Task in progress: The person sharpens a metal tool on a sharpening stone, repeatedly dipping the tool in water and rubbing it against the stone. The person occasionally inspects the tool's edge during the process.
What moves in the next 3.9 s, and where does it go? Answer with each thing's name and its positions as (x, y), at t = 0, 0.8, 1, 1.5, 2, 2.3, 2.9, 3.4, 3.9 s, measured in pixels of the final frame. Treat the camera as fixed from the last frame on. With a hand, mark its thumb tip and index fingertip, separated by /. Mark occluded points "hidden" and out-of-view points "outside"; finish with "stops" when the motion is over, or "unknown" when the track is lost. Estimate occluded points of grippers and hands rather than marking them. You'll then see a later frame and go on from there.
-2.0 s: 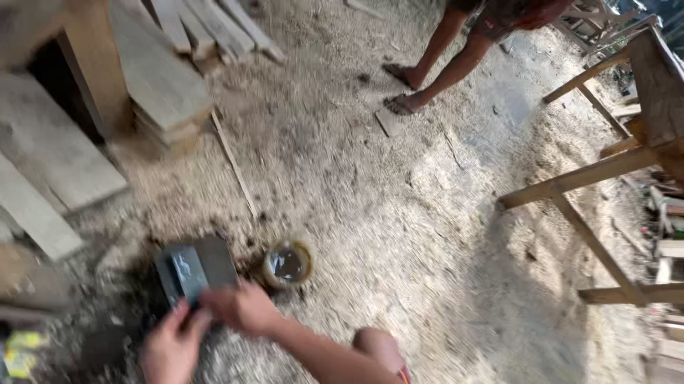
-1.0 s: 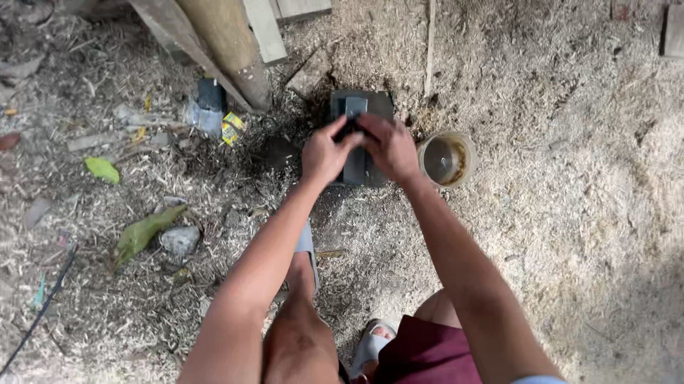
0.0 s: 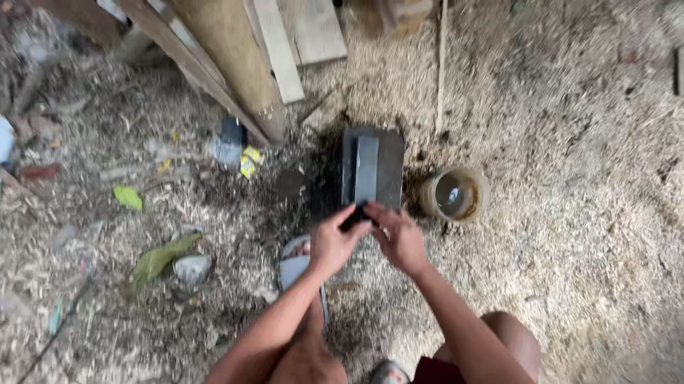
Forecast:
dark metal blade tool: (357, 217) (360, 212) (364, 137) (371, 141) (370, 195) (369, 143) (363, 218) (362, 183) (361, 147)
left hand: (372, 201)/(355, 180) (379, 205)/(360, 178) (375, 171)/(356, 151) (380, 169)/(362, 147) (384, 181)/(368, 159) (382, 169)/(363, 147) (378, 197)/(363, 173) (370, 193)/(356, 173) (371, 172)/(356, 151)
right hand: (371, 206)/(369, 181) (375, 206)/(372, 186) (378, 171)/(377, 150) (387, 171)/(381, 150) (386, 186)/(384, 161) (383, 172)/(381, 155) (380, 200)/(375, 182) (372, 194)/(372, 178) (371, 176)/(372, 158)

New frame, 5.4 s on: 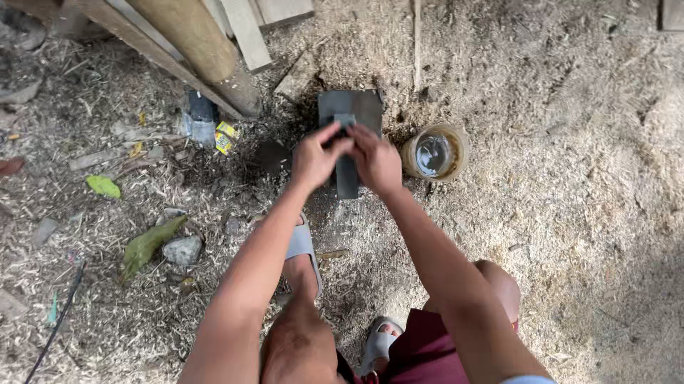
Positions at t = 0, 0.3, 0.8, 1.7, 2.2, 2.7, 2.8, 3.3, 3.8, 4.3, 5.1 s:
dark metal blade tool: (339, 137) (336, 172) (325, 144) (338, 145) (338, 186) (338, 163) (332, 130) (337, 135) (339, 200) (336, 183) (331, 175)
left hand: (350, 159)/(338, 140) (349, 171)/(337, 153) (342, 160)/(327, 143) (350, 157)/(336, 140) (350, 161)/(335, 144) (350, 162)/(334, 142) (346, 155)/(331, 138) (345, 155)/(332, 129) (328, 191)/(334, 174) (327, 183)/(331, 163) (321, 173)/(327, 147)
right hand: (353, 163)/(352, 148) (346, 179)/(350, 156) (345, 166)/(344, 153) (349, 163)/(347, 145) (351, 164)/(345, 150) (348, 169)/(348, 151) (347, 161)/(347, 145) (353, 150)/(351, 132) (337, 188)/(337, 169) (335, 179)/(335, 160) (326, 166)/(326, 150)

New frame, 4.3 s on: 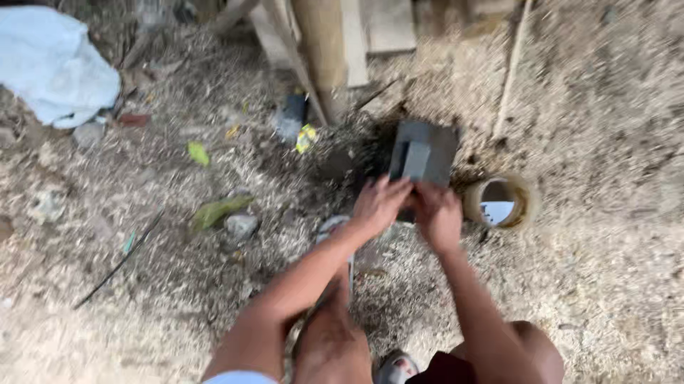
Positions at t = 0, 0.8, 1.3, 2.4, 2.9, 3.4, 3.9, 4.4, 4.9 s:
dark metal blade tool: (411, 196) (408, 187) (413, 156) (416, 211) (419, 171) (424, 163) (431, 170) (418, 215) (416, 198)
left hand: (401, 194)/(411, 177) (398, 183)/(410, 161) (405, 176)/(413, 158) (408, 207)/(421, 187) (402, 192)/(412, 172) (408, 185)/(416, 167) (414, 187)/(425, 169) (407, 205)/(420, 184) (403, 203)/(413, 182)
right hand: (412, 191)/(418, 174) (407, 177)/(412, 163) (414, 175)/(418, 165) (419, 203)/(428, 180) (419, 188)/(427, 168) (421, 184)/(430, 166) (427, 182)/(435, 163) (420, 194)/(429, 176) (416, 196)/(423, 174)

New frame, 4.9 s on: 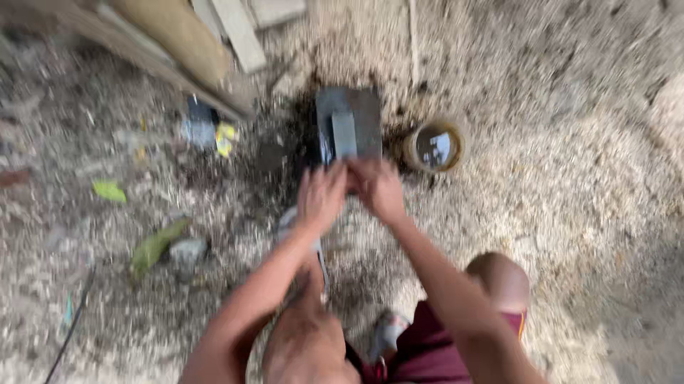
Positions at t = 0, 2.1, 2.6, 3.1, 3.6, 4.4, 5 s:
dark metal blade tool: (348, 174) (310, 134) (308, 142) (306, 151) (366, 132) (402, 143) (465, 122)
left hand: (338, 181)/(342, 157) (299, 162)/(305, 165) (293, 165)/(300, 167) (294, 171)/(301, 163) (369, 147)/(367, 130) (400, 142)/(403, 133) (456, 144)/(451, 118)
right hand: (348, 174)/(347, 149) (466, 261)/(473, 288) (491, 260)/(494, 299) (344, 203)/(364, 166) (362, 216)/(373, 188) (438, 207)/(439, 197) (502, 134)/(453, 129)

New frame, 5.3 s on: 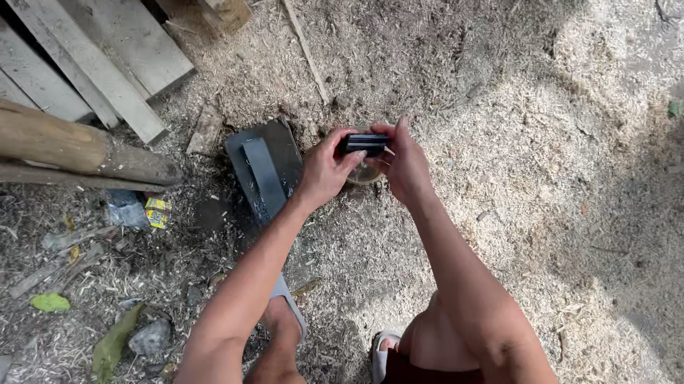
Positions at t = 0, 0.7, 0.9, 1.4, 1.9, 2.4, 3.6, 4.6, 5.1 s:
dark metal blade tool: (364, 144) (363, 149) (359, 149) (368, 148) (368, 153) (362, 154) (351, 153) (275, 204) (305, 214)
left hand: (358, 158)/(354, 137) (359, 155)/(352, 138) (359, 156)/(353, 140) (369, 152)/(365, 142) (352, 144)/(359, 138) (340, 134)/(351, 146) (339, 137)/(347, 151) (278, 222)/(263, 193) (286, 172)/(253, 180)
right hand: (406, 122)/(373, 133) (384, 125)/(373, 138) (384, 127)/(373, 140) (390, 130)/(380, 138) (378, 151)/(378, 141) (362, 166)/(374, 144) (360, 169)/(375, 151) (283, 216)/(279, 189) (316, 223)/(323, 221)

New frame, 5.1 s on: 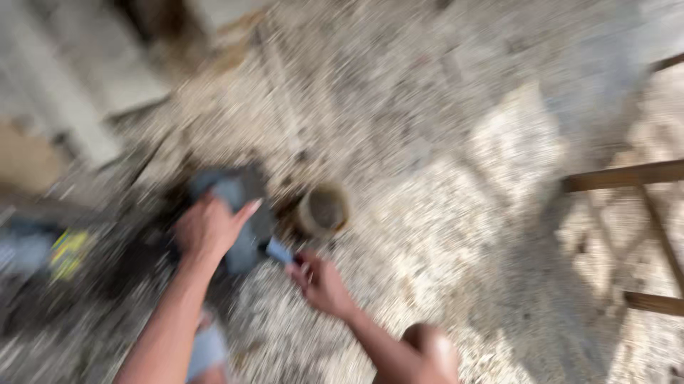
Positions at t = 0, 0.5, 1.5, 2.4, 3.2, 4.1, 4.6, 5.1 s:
dark metal blade tool: (278, 252) (317, 243) (261, 231) (245, 232) (238, 208) (241, 216) (245, 237) (236, 210)
left hand: (258, 203)/(212, 205) (248, 228)/(265, 214) (253, 261)/(226, 225) (238, 236)/(233, 211) (231, 234)/(228, 213) (230, 219)/(227, 195) (221, 195)/(222, 172) (221, 207)/(224, 185)
right hand: (292, 264)/(295, 261) (336, 243)/(324, 244) (273, 249)/(277, 226) (257, 226)/(254, 210) (251, 227)/(249, 211) (249, 210)/(248, 193) (250, 212)/(247, 191) (244, 204)/(245, 188)

